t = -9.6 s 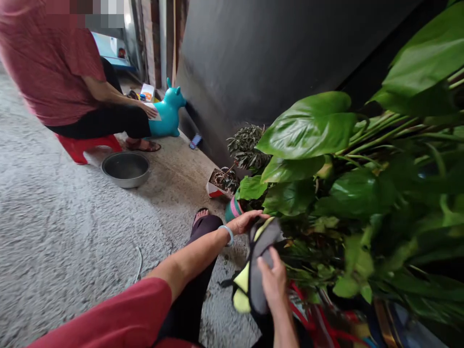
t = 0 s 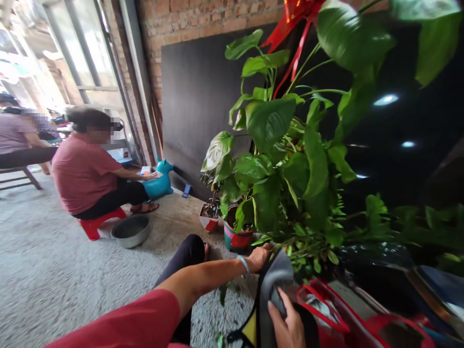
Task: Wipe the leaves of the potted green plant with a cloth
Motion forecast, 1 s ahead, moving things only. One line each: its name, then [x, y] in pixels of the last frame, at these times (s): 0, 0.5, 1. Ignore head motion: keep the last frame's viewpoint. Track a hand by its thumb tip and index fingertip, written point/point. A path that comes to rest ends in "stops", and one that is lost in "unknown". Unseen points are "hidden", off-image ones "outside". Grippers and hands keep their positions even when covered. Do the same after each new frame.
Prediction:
gray and yellow cloth: [271, 295] [296, 279] [338, 253]

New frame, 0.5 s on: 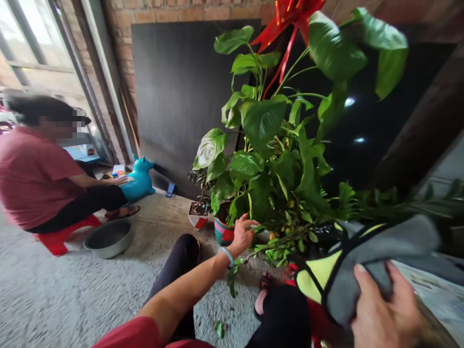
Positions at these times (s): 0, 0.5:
gray and yellow cloth: [292, 261] [328, 234]
left hand: [252, 232]/[260, 225] [256, 211]/[260, 204]

